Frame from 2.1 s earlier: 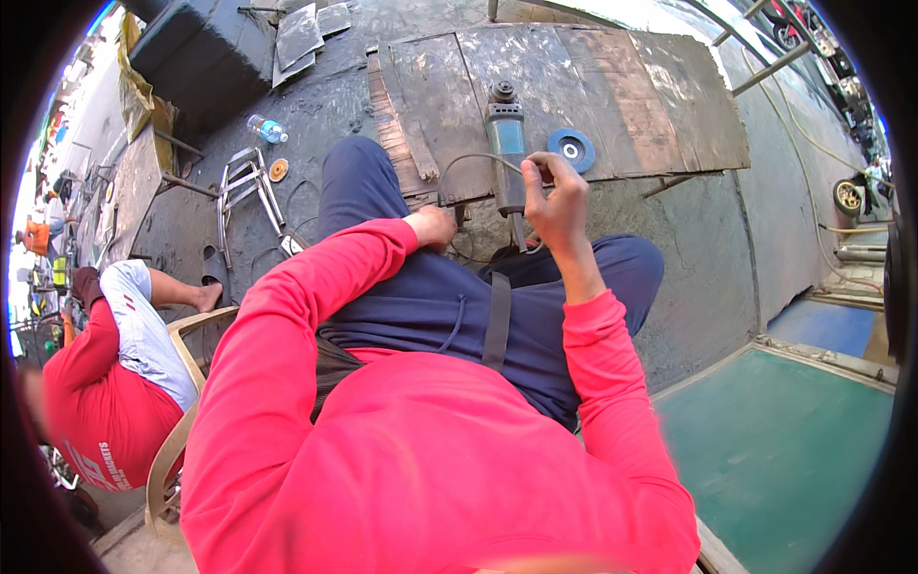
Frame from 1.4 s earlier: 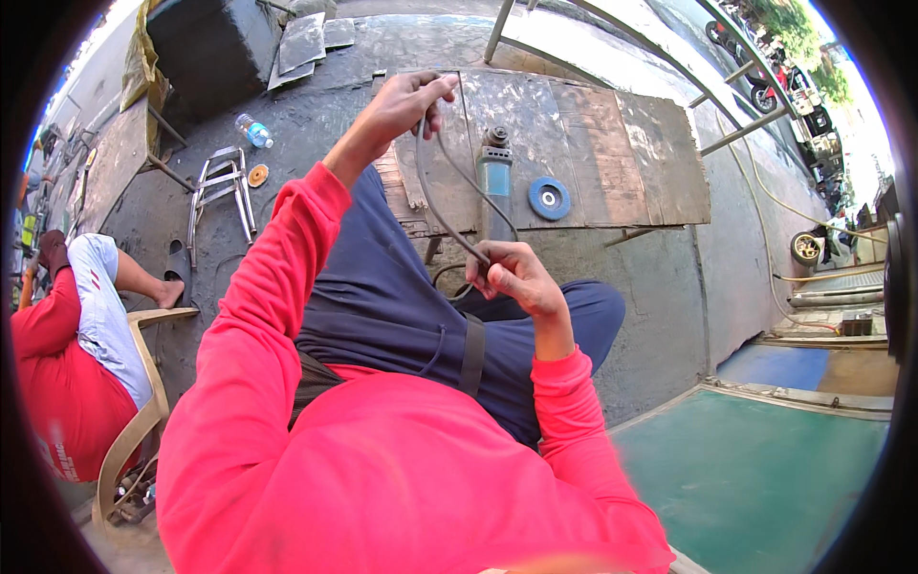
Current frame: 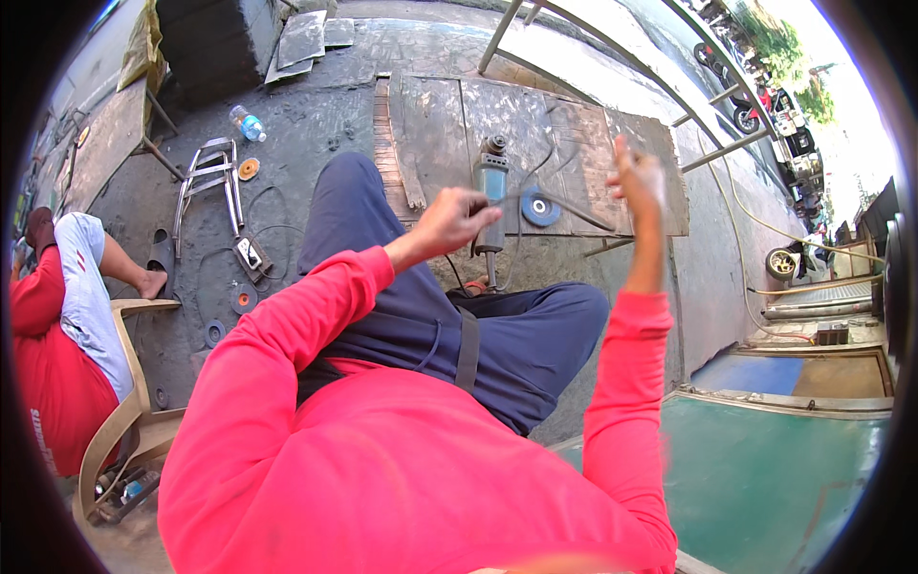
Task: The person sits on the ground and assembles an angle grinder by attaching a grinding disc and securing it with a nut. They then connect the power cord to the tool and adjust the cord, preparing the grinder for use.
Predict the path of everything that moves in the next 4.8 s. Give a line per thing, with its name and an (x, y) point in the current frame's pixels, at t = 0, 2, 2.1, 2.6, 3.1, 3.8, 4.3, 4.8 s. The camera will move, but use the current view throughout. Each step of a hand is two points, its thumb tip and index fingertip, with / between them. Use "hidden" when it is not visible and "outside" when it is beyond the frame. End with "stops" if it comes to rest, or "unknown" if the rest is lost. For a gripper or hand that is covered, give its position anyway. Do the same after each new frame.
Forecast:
black grinder power cord: (552, 198) (358, 181) (354, 180) (281, 106) (332, 140) (370, 119) (416, 156) (404, 141)
right hand: (609, 136)/(610, 162) (484, 313)/(494, 325) (443, 275)/(446, 292) outside/(317, 28) (427, 32)/(421, 61) (475, 280)/(476, 262) (455, 300)/(459, 286) (500, 225)/(506, 225)

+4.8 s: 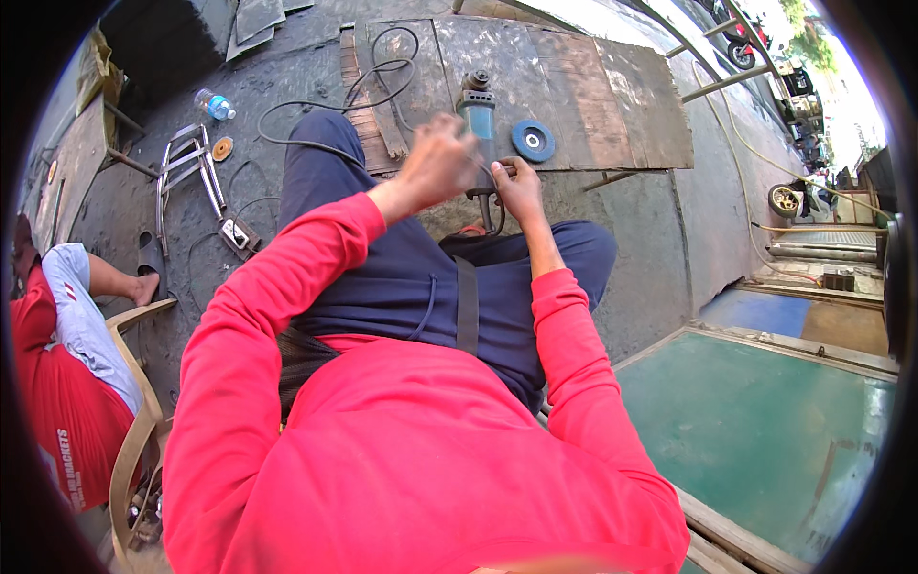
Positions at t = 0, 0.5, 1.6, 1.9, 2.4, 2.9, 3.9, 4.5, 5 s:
teal and black angle grinder: (479, 132) (478, 133) (488, 106) (497, 108) (508, 107) (503, 111) (506, 105) (497, 105) (505, 109)
black grinder power cord: (376, 89) (382, 100) (396, 99) (405, 100) (395, 98) (401, 99) (395, 91) (375, 112) (387, 107)
left hand: (476, 158)/(472, 143) (454, 252)/(435, 241) (456, 148)/(468, 164) (451, 132)/(461, 165) (409, 150)/(413, 142) (441, 186)/(441, 173) (454, 185)/(438, 203) (441, 217)/(436, 225) (432, 192)/(426, 190)
right hand: (491, 164)/(498, 164) (476, 166)/(495, 170) (497, 111)/(449, 104) (497, 104)/(456, 104) (509, 104)/(465, 108) (508, 108)/(464, 113) stops

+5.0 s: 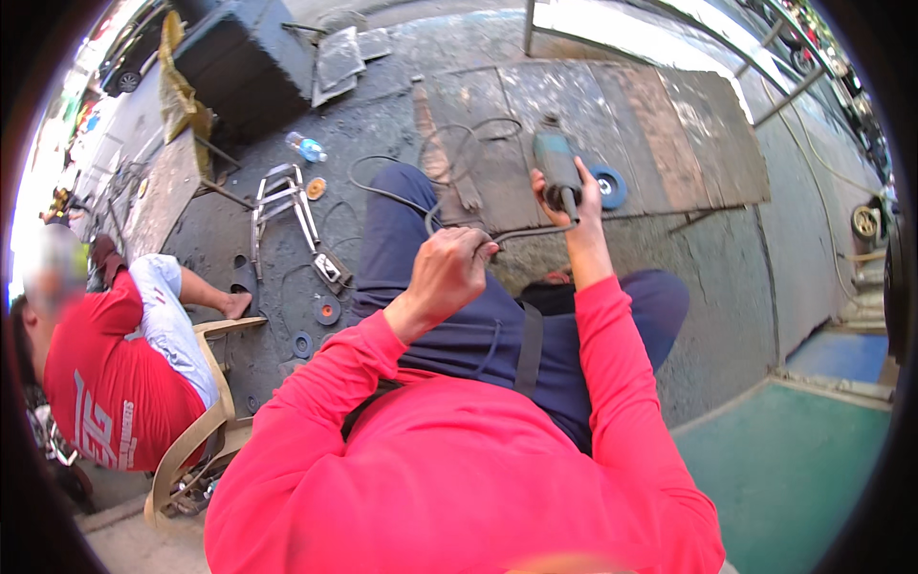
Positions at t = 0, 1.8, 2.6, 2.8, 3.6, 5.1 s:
black grinder power cord: (448, 165) (455, 178) (441, 166) (449, 168) (477, 192) (469, 177)
left hand: (494, 245)/(489, 242) (503, 274)/(502, 261) (462, 239)/(466, 224) (467, 248)/(473, 234) (486, 318)/(497, 304) (431, 224)/(431, 210)

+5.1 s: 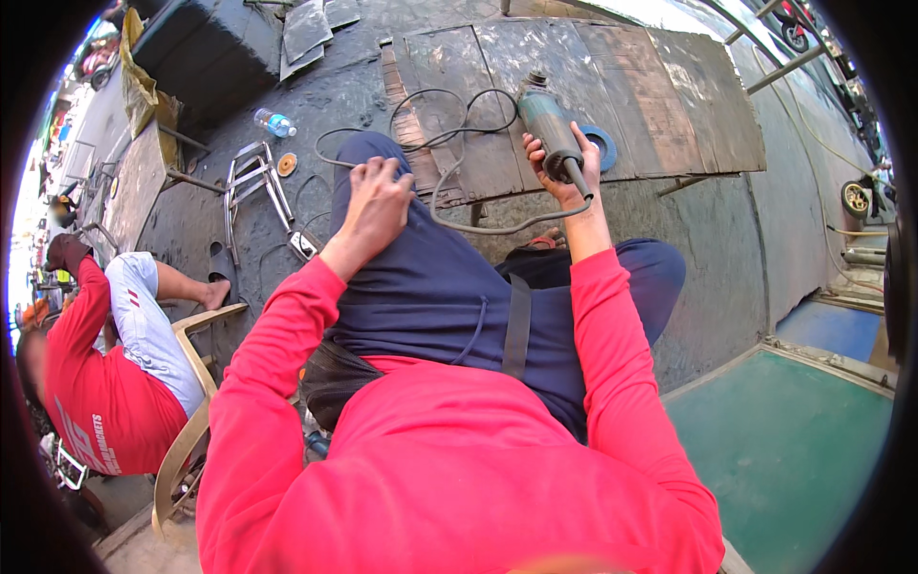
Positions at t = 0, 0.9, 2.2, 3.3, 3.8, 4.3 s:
teal and black angle grinder: (548, 126) (549, 134) (552, 134) (554, 132) (567, 130) (572, 128)
black grinder power cord: (445, 141) (440, 132) (447, 131) (434, 137) (441, 135) (490, 139)
left hand: (406, 193)/(404, 179) (240, 125)/(246, 118) (261, 110)/(278, 114) (193, 162)/(201, 152) (282, 261)/(283, 268) (306, 253)/(304, 258)
right hand: (573, 123)/(527, 133) (574, 128)/(536, 144) (578, 132)/(542, 149) (579, 125)/(540, 139) (592, 125)/(550, 143) (598, 125)/(559, 146)

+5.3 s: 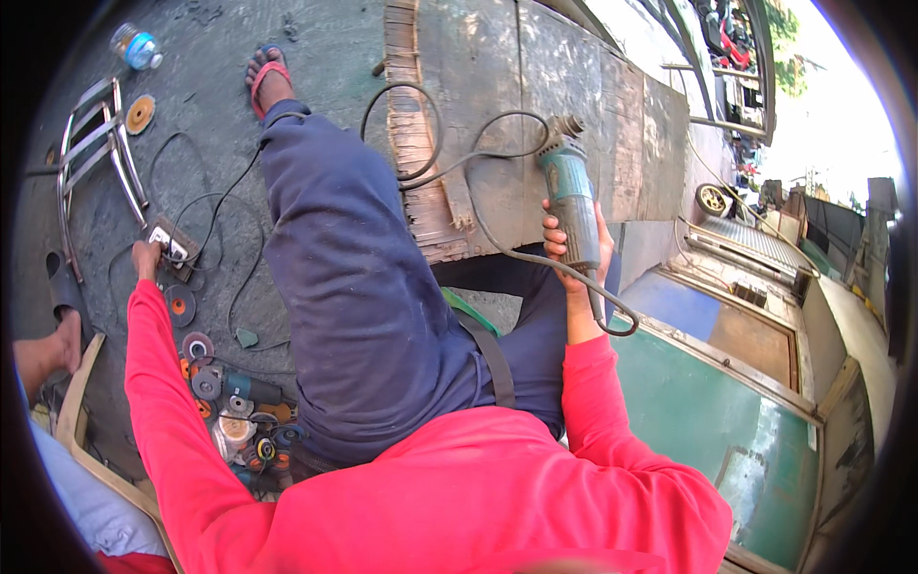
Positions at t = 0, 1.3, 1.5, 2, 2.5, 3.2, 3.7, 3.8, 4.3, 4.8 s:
teal and black angle grinder: (569, 191) (563, 189) (558, 184) (565, 191) (566, 188) (567, 186) (568, 187) (567, 191) (621, 223) (633, 243)
left hand: (159, 244)/(155, 254) (134, 225)/(128, 244) (204, 241)/(207, 235) (538, 268)/(540, 217) (532, 254)/(556, 207) (534, 252)/(567, 213) (530, 250)/(569, 225) (526, 256)/(562, 229) (543, 314)/(591, 308) (568, 336)/(607, 330)
right hand: (602, 203)/(547, 202) (597, 195)/(539, 191) (589, 186)/(533, 180) (578, 173)/(542, 162) (578, 173)/(547, 166) (572, 168)/(542, 168) (574, 175)/(535, 177) (578, 180)/(537, 183) (634, 229)/(588, 215) (649, 252)/(606, 229)

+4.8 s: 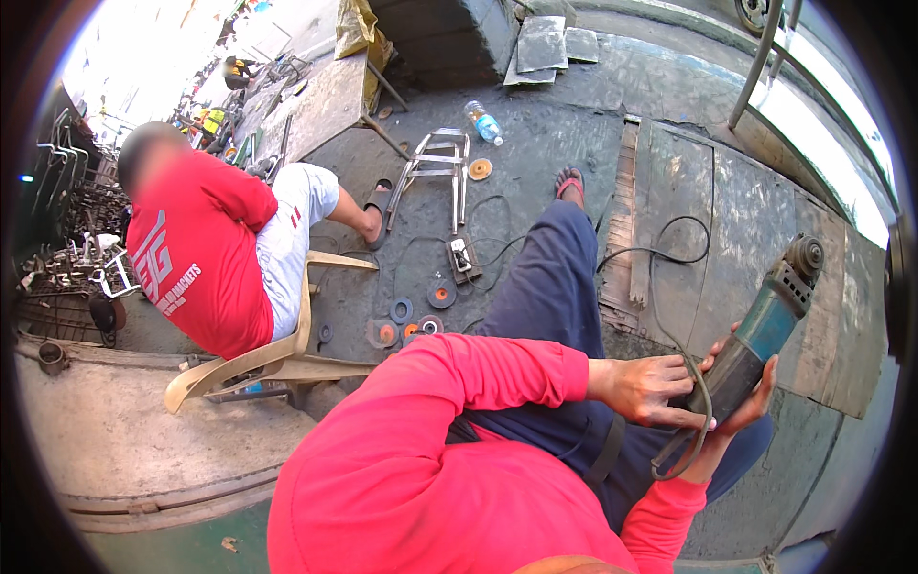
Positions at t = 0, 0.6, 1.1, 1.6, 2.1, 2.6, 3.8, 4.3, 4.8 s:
teal and black angle grinder: (757, 333) (761, 339) (763, 345) (757, 343) (757, 342) (737, 338) (712, 310) stops
left hand: (672, 421)/(708, 423) (675, 425)/(711, 427) (673, 427)/(711, 426) (674, 416)/(708, 424) (667, 420)/(701, 426) (658, 416)/(697, 426) (666, 359)/(704, 345) (658, 359)/(695, 343) (649, 359)/(687, 347)
right hand: (778, 355)/(739, 323) (779, 362)/(741, 329) (782, 368)/(745, 329) (774, 364)/(729, 345) (767, 368)/(730, 348) (735, 366)/(727, 347) (732, 312)/(703, 299) (712, 306)/(692, 312) (705, 317)/(706, 329)

